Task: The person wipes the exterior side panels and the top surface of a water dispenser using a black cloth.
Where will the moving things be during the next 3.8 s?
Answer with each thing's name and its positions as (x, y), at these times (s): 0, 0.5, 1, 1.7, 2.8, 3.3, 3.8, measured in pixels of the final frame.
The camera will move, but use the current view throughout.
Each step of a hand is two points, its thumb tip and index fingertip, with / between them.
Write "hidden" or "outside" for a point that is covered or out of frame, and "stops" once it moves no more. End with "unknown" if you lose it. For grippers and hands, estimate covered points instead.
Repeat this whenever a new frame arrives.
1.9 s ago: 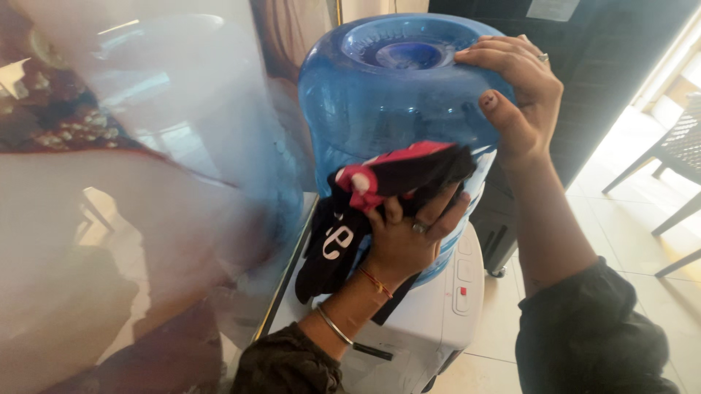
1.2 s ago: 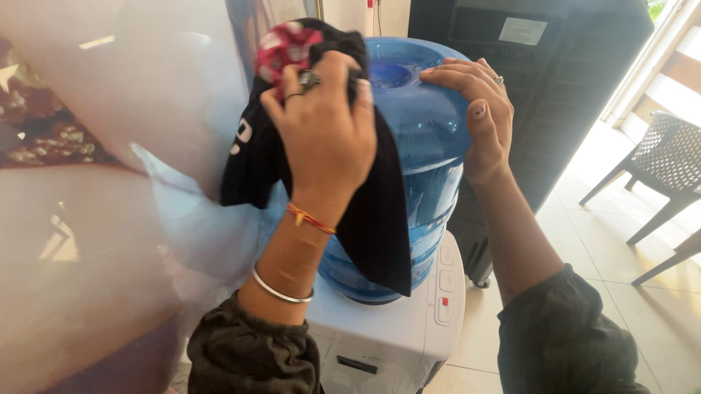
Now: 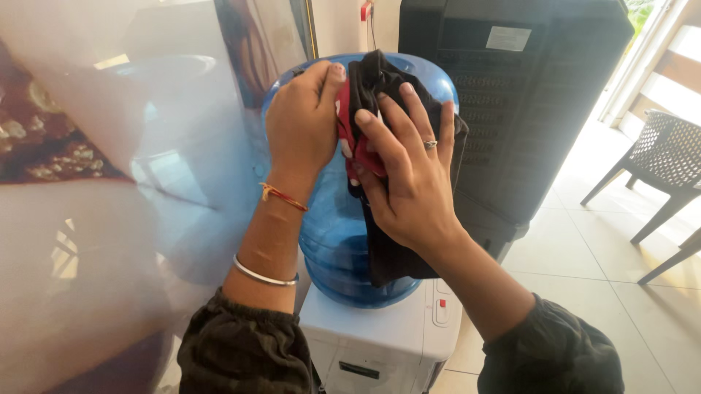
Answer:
black cloth with red polka-dot print: (389, 159) (447, 141) (439, 151) (461, 139) (460, 188) (444, 297) (430, 294)
left hand: (336, 63)/(336, 92) (372, 90)/(372, 96) (382, 97)/(376, 95) (377, 99)/(375, 91) (389, 101)/(383, 91) (396, 96)/(391, 92) (389, 104)/(390, 95)
right hand: (357, 163)/(364, 111) (437, 80)/(432, 45) (432, 94)/(422, 56) (481, 88)/(489, 53) (457, 116)/(439, 104) (437, 254)/(439, 241) (423, 245)/(423, 229)

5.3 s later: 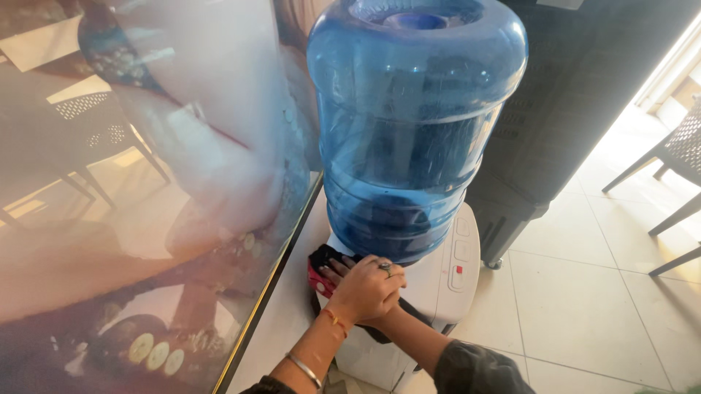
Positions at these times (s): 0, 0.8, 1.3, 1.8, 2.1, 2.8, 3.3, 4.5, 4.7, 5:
black cloth with red polka-dot print: (334, 274) (445, 304) (448, 282) (451, 278) (453, 276) (457, 271) (341, 282) (489, 223) (399, 217) (384, 275)
left hand: (397, 288)/(399, 285) (459, 293)/(468, 287) (469, 275)/(472, 239) (467, 271)/(465, 233) (469, 272)/(468, 233) (470, 294)/(480, 259) (422, 306)/(434, 277) (439, 48)/(427, 34) stops
right hand: (338, 298)/(325, 268) (435, 295)/(436, 275) (444, 237)/(450, 219) (437, 205)/(444, 196) (427, 204)/(431, 196) (441, 280)/(442, 253) (342, 299)/(329, 266) (499, 221)/(521, 204) (368, 243)/(384, 214) (370, 259)/(357, 247)

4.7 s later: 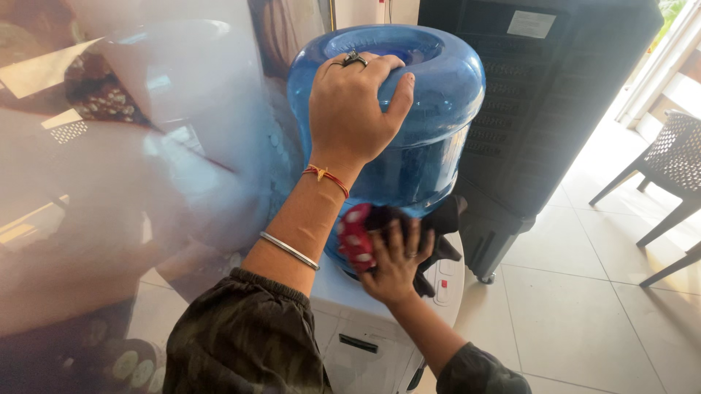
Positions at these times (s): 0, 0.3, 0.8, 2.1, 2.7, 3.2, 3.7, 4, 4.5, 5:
black cloth with red polka-dot print: (389, 232) (378, 290) (470, 125) (456, 137) (439, 207) (429, 246) (381, 256) (409, 225) (423, 213) (483, 157)
left hand: (408, 77)/(397, 66) (410, 75)/(399, 63) (402, 69)/(402, 63) (391, 47)/(402, 46) (374, 56)/(384, 63) (383, 43)/(384, 59) (394, 43)/(379, 74) (444, 37)/(412, 66) (377, 43)/(356, 42) (398, 67)/(380, 53)
right hand: (360, 258)/(374, 229) (364, 275)/(350, 263) (460, 142)/(486, 105) (446, 148)/(450, 132) (404, 100)/(394, 103) (414, 199)/(415, 193) (355, 274)/(374, 244) (374, 227)/(413, 198) (413, 201)/(462, 181) (500, 134)/(524, 116)

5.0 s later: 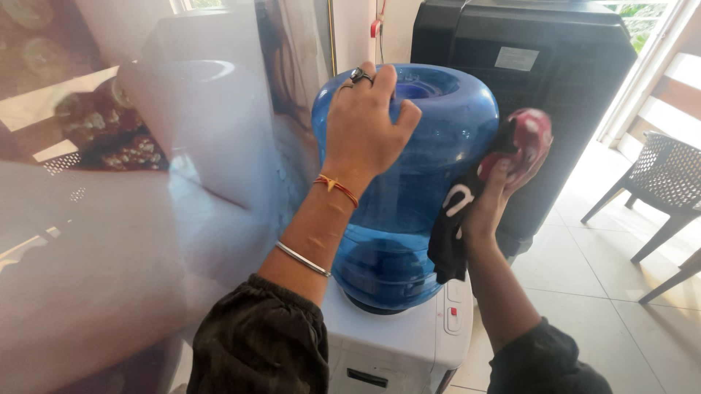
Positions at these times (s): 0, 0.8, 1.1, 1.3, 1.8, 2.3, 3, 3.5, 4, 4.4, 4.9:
black cloth with red polka-dot print: (487, 181) (450, 265) (428, 171) (408, 217) (363, 313) (446, 258) (465, 222) (452, 303) (451, 346) (447, 349) (466, 309)
left hand: (408, 101)/(390, 89) (398, 96)/(382, 104) (391, 97)/(378, 101) (389, 97)/(376, 100) (393, 102)/(384, 110) (398, 105)/(384, 116) (395, 104)/(383, 114) (394, 108)/(384, 118) (478, 241)/(491, 213) (467, 333)/(480, 316) (468, 311)/(472, 282)
right hand: (503, 159)/(524, 142) (429, 273)/(441, 246) (404, 183)/(442, 148) (345, 238)/(348, 204) (312, 315)/(292, 295) (433, 267)/(461, 227) (430, 146)/(420, 146) (423, 256)/(430, 250) (450, 314)/(468, 287) (433, 329)/(442, 296) (431, 277)/(431, 257)

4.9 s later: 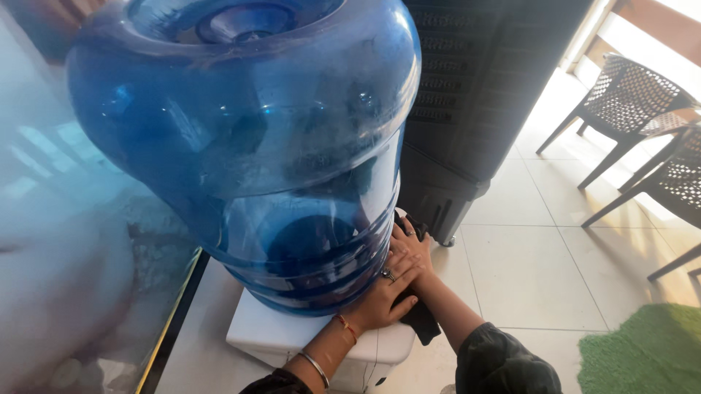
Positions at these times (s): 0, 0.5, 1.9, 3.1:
black cloth with red polka-dot print: (416, 285) (414, 219) (415, 292) (304, 360)
left hand: (416, 300)/(420, 265) (419, 290)/(429, 262) (424, 378)/(404, 383) (305, 328)/(288, 315)
right hand: (378, 253)/(378, 228) (352, 209)/(349, 194) (384, 304)/(398, 271) (386, 390)/(402, 329)

